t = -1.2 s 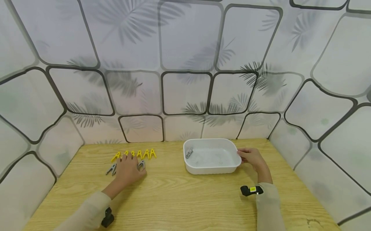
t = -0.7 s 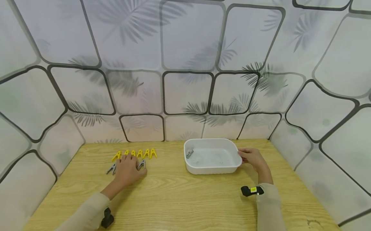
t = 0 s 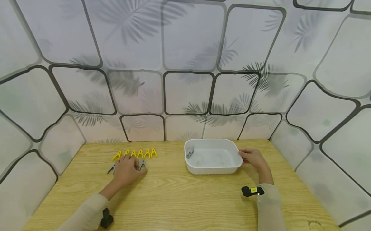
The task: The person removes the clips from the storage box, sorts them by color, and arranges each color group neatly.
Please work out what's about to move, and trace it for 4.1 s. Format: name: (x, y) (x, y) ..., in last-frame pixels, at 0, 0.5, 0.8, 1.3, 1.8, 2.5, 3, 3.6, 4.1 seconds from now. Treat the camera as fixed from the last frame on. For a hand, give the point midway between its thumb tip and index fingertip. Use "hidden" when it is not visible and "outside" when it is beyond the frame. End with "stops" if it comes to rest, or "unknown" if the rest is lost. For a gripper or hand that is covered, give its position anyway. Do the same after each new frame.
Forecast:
left hand: (141, 169) (143, 165) (150, 158) (171, 147) (191, 146) (193, 148) (192, 150) (194, 152) (196, 153)

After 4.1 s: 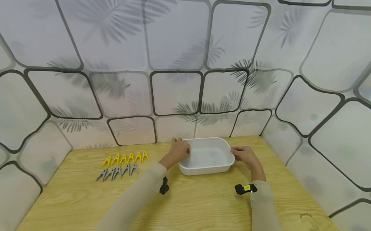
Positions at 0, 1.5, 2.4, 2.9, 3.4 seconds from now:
gray plastic clip: hidden (158, 151) (144, 166) (144, 168) (142, 169)
left hand: (189, 154) (159, 156) (143, 170) (143, 173) (141, 173)

